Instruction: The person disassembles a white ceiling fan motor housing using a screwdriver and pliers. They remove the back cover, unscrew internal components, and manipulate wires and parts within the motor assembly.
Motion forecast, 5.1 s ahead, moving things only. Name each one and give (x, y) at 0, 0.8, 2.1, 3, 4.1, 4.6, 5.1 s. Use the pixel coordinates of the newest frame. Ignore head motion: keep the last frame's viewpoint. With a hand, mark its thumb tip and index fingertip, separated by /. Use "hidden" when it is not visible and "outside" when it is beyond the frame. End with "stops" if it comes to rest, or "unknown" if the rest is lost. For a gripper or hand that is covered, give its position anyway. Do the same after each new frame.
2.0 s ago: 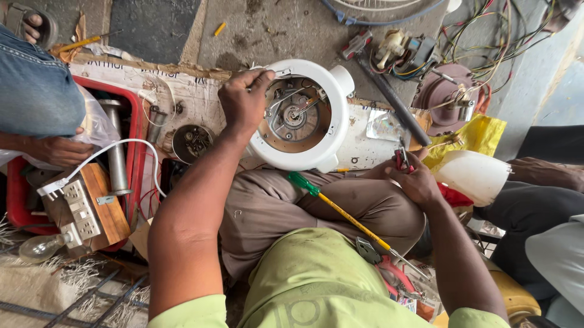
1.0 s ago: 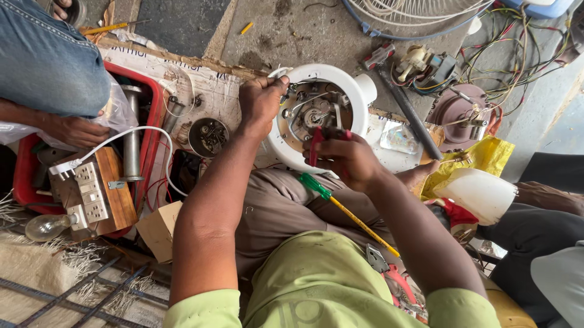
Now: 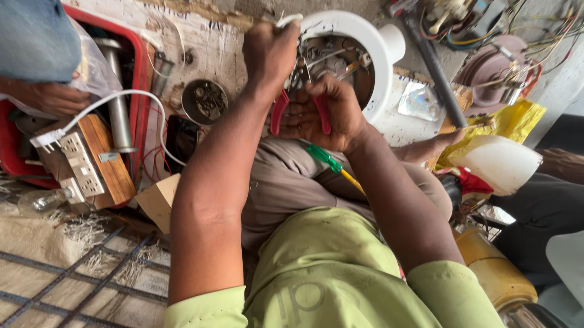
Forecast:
red-handled wire cutter: (301, 96) (300, 88) (368, 36) (376, 4) (366, 58) (338, 65) (340, 65)
thin motor lead wire: (303, 38) (307, 35) (334, 41) (340, 30) (329, 23) (333, 27) (334, 29)
left hand: (292, 22)/(290, 44) (296, 33)/(292, 31) (329, 46)/(330, 33) (338, 34)/(342, 30) (328, 34)/(326, 29) (326, 31)/(328, 26) (327, 35)/(331, 28)
right hand: (311, 83)/(282, 96) (317, 83)/(296, 88) (335, 54)/(353, 42) (345, 22)/(353, 13) (354, 91)/(356, 80) (331, 80)/(331, 82) (336, 79)/(332, 82)

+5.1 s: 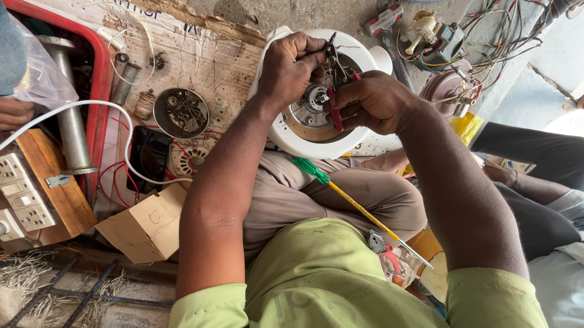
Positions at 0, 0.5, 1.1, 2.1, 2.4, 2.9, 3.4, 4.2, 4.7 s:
red-handled wire cutter: (339, 84) (325, 85) (340, 93) (339, 91) (334, 93) (380, 96) (437, 130) (402, 138) (398, 141)
thin motor lead wire: (329, 47) (324, 50) (332, 59) (331, 56) (329, 59) (316, 46) (292, 56) (325, 76) (325, 68)
left hand: (322, 53)/(326, 47) (318, 51)/(322, 46) (323, 65)/(328, 58) (322, 64)/(327, 58) (321, 63)/(326, 55) (310, 45)/(314, 28) (284, 47)/(286, 37) (322, 210)/(310, 183) (337, 188)/(335, 171)
right hand: (335, 97)/(330, 99) (319, 101)/(318, 102) (337, 99)/(334, 103) (330, 113)/(327, 109) (322, 113)/(322, 110) (377, 110)/(359, 92) (433, 133)/(419, 117) (397, 138)/(389, 131) (396, 136)/(388, 129)

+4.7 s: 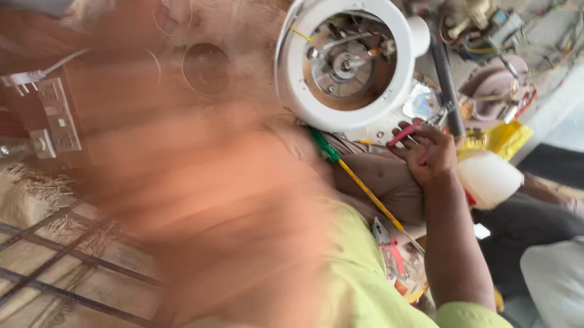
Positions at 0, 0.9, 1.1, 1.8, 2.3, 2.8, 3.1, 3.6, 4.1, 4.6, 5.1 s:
red-handled wire cutter: (422, 132) (434, 128) (440, 127) (445, 129) (440, 129) (395, 103) (384, 102) (428, 136) (390, 143) (393, 135) (401, 115)
white round motor housing: (349, 62) (349, 62) (349, 62) (349, 62) (349, 62) (349, 62) (349, 62) (349, 62) (349, 62) (349, 62) (341, 74)
thin motor lead wire: (347, 38) (353, 37) (349, 36) (316, 18) (315, 20) (323, 20) (330, 19) (332, 18) (332, 34) (338, 29) (342, 28)
left hand: (343, 162)/(343, 144) (350, 30)/(347, 16) (340, 25)/(340, 19) (300, 18)/(303, 12) (301, 17)/(303, 13) (312, 23)/(312, 18) (324, 23)/(325, 18) (321, 27)/(328, 2) (330, 33)/(326, 30) (332, 35)/(326, 27) (336, 34)/(326, 28)
right hand: (421, 126)/(414, 119) (415, 128)/(405, 120) (419, 128)/(408, 119) (425, 128)/(414, 118) (431, 128)/(419, 116) (374, 121)/(367, 93) (364, 125)/(357, 97) (406, 156)/(411, 125) (379, 127)/(399, 118) (391, 28)/(373, 31) (416, 23)/(373, 28)

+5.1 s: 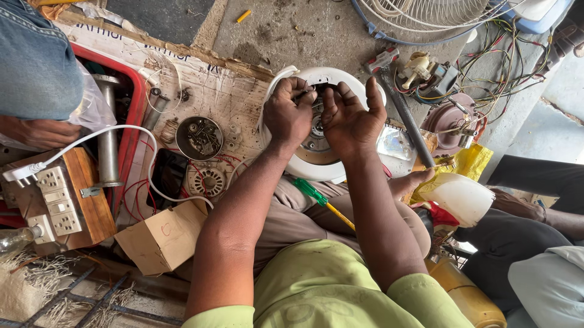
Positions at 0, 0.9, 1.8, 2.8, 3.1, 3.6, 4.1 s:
red-handled wire cutter: (387, 171) (387, 171) (376, 169) (442, 280) (441, 282) (389, 224) (348, 194)
thin motor lead wire: (318, 87) (336, 96) (341, 119) (332, 128) (333, 124) (336, 120) (326, 118)
left hand: (313, 93)/(304, 88) (326, 110)/(321, 101) (333, 148)/(336, 136) (316, 152)/(314, 137) (316, 148)/(313, 134) (320, 145)/(320, 129) (302, 131)/(303, 121)
right hand: (377, 82)/(344, 87) (416, 117)/(414, 111) (366, 164)/(377, 160) (423, 262)/(429, 230) (413, 261)/(419, 227) (350, 212)/(345, 191) (317, 183)/(312, 180)

